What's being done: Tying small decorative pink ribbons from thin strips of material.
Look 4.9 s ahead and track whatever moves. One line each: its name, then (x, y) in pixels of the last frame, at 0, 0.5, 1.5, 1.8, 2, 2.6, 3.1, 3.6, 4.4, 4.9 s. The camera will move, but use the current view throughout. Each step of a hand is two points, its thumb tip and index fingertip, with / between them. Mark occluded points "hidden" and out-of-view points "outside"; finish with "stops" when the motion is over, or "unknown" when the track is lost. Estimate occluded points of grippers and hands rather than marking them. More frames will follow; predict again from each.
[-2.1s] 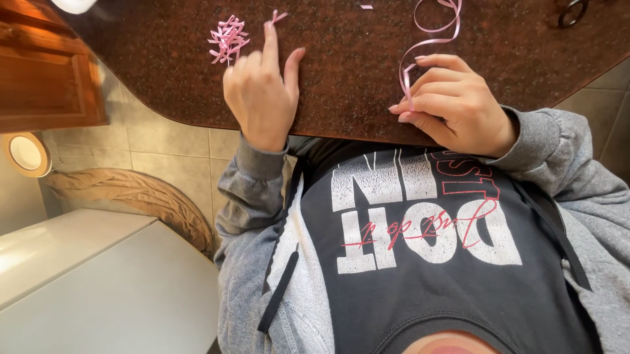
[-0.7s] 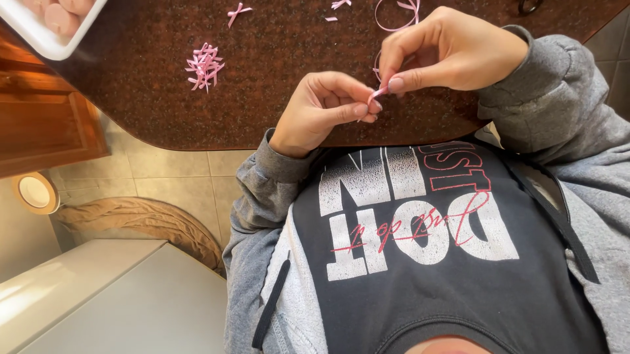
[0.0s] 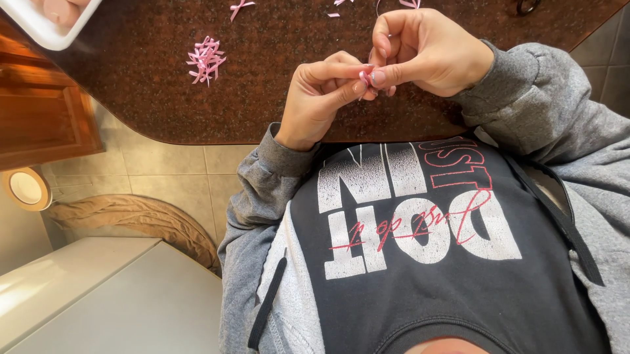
long thin pink ribbon strip: (365, 77) (361, 71) (368, 64) (367, 61) (366, 62) (369, 79) (364, 76) (366, 78) (365, 64) (368, 60)
left hand: (365, 87)/(371, 72) (361, 78)/(365, 68) (350, 71)/(356, 72) (357, 74)/(359, 66) (358, 76)/(360, 62) (368, 88)/(374, 71) (366, 85)/(373, 71) (343, 72)/(350, 75) (361, 79)/(368, 79) (357, 74)/(365, 77)
right hand: (371, 81)/(388, 58) (368, 74)/(387, 50) (374, 73)/(364, 64) (379, 67)/(369, 64) (376, 74)/(371, 66) (375, 85)/(390, 55) (371, 81)/(392, 56) (387, 87)/(382, 85) (372, 70)/(369, 61) (364, 67)/(368, 55)

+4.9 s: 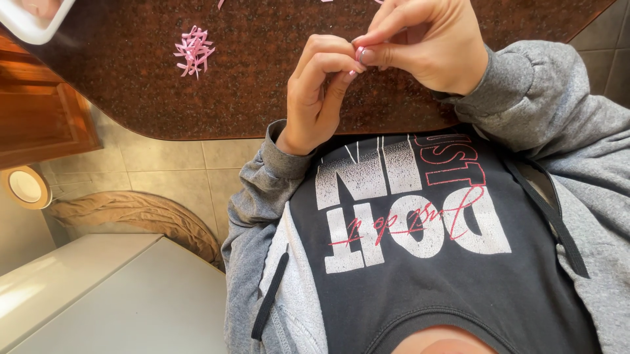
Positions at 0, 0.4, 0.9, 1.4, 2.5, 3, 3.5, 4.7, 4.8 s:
left hand: (348, 68)/(357, 71) (336, 57)/(349, 57) (343, 69)/(355, 68) (337, 69)/(352, 63) (341, 57)/(343, 55) (344, 55)/(346, 52) (343, 57)/(345, 54) (339, 60)/(348, 60) (340, 61)/(350, 61)
right hand: (357, 58)/(361, 45) (358, 55)/(350, 33) (356, 60)/(358, 51) (352, 52)/(352, 40) (358, 44)/(359, 42) (349, 48)/(346, 40) (350, 60)/(355, 47) (360, 53)/(356, 46) (358, 51)/(355, 47)

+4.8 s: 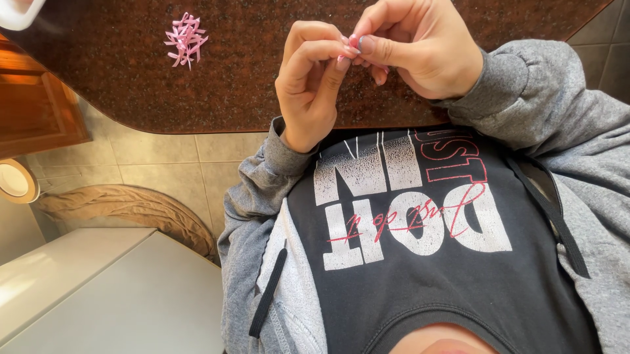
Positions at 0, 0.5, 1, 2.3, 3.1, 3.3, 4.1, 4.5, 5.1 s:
long thin pink ribbon strip: (353, 43) (353, 66) (348, 82) (355, 60) (356, 65) (352, 72) (363, 96) (360, 90) (361, 84)
left hand: (342, 55)/(351, 56) (346, 80)/(355, 82) (335, 85)/(346, 90) (344, 68)/(352, 59) (342, 67)/(349, 61) (349, 69)/(349, 75) (362, 102)/(363, 105) (356, 93)/(353, 100) (356, 98)/(351, 105)
right hand: (359, 45)/(356, 42) (363, 70)/(363, 63) (361, 79)/(352, 82) (360, 51)/(363, 55) (358, 63)/(359, 57) (358, 69)/(353, 69) (380, 96)/(366, 94) (375, 90)/(362, 77) (373, 102)/(361, 92)

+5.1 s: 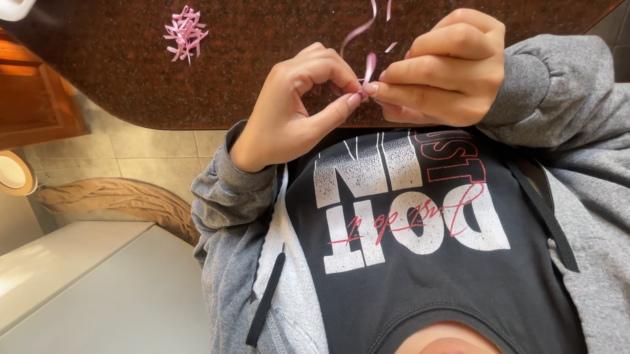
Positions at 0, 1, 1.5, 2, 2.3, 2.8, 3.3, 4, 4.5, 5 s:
long thin pink ribbon strip: (367, 79) (376, 82) (368, 77) (371, 81) (364, 102) (364, 93) (368, 84) (369, 92) (364, 89) (360, 87)
left hand: (362, 93)/(357, 100) (367, 97)/(361, 104) (362, 90)/(358, 97) (367, 107)/(359, 111) (361, 116)/(360, 112) (372, 101)/(364, 100) (366, 93)/(364, 89) (366, 95)/(367, 81) (361, 91)/(358, 78) (349, 88)/(354, 83)
right hand: (379, 97)/(367, 86) (387, 95)/(375, 90) (388, 93)/(373, 81) (397, 95)/(366, 100) (400, 101)/(364, 97) (395, 90)/(372, 87) (384, 98)/(366, 78) (369, 82)/(372, 84) (369, 80)/(373, 83) (367, 77)/(370, 84)

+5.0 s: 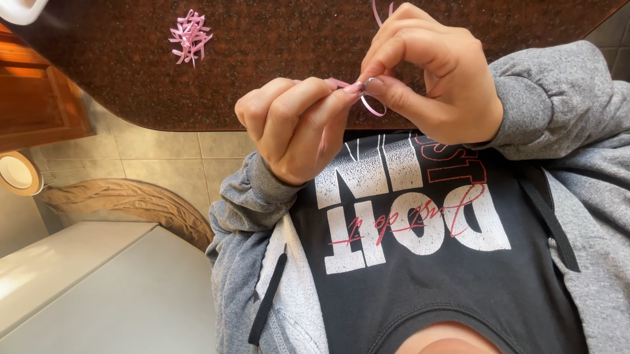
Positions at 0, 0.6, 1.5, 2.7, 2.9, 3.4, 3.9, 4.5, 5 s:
long thin pink ribbon strip: (358, 88) (362, 100) (360, 75) (361, 73) (361, 69) (358, 70) (357, 70) (363, 68) (367, 70)
left hand: (348, 89)/(352, 85) (345, 110)/(345, 109) (357, 86)/(353, 72) (352, 82)/(350, 59) (360, 79)/(358, 70) (356, 81)/(356, 76) (358, 77)/(358, 74) (355, 74)/(359, 73) (361, 83)/(363, 84)
right hand: (365, 79)/(369, 86) (370, 87)/(375, 93) (361, 75)/(363, 70) (366, 69)/(366, 72) (365, 68)/(367, 71) (367, 71)/(374, 75) (360, 68)/(369, 60) (364, 63)/(374, 62) (370, 60)/(386, 70)

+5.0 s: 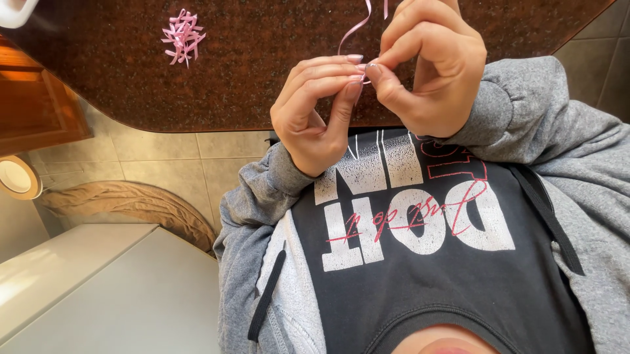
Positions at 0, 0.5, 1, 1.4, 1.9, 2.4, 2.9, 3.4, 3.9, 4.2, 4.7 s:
long thin pink ribbon strip: (363, 68) (368, 92) (349, 65) (355, 61) (361, 62) (355, 60) (362, 58) (353, 54) (357, 64) (355, 62) (354, 58)
left hand: (357, 81)/(359, 82) (363, 93)/(368, 75) (338, 57)/(340, 52) (347, 61)/(352, 60) (355, 65)/(347, 55) (353, 61)/(326, 24) (360, 68)/(358, 49) (350, 61)/(346, 50) (358, 71)/(349, 50) (353, 66)/(343, 47) (354, 67)/(353, 56)
right hand: (366, 58)/(382, 68) (365, 78)/(373, 85) (354, 70)/(357, 68) (362, 55)/(356, 35) (361, 37)/(377, 47) (392, 14)/(370, 14) (365, 38)/(377, 51) (357, 68)/(359, 46) (360, 56)/(364, 54) (358, 80)/(362, 61) (357, 70)/(368, 72)

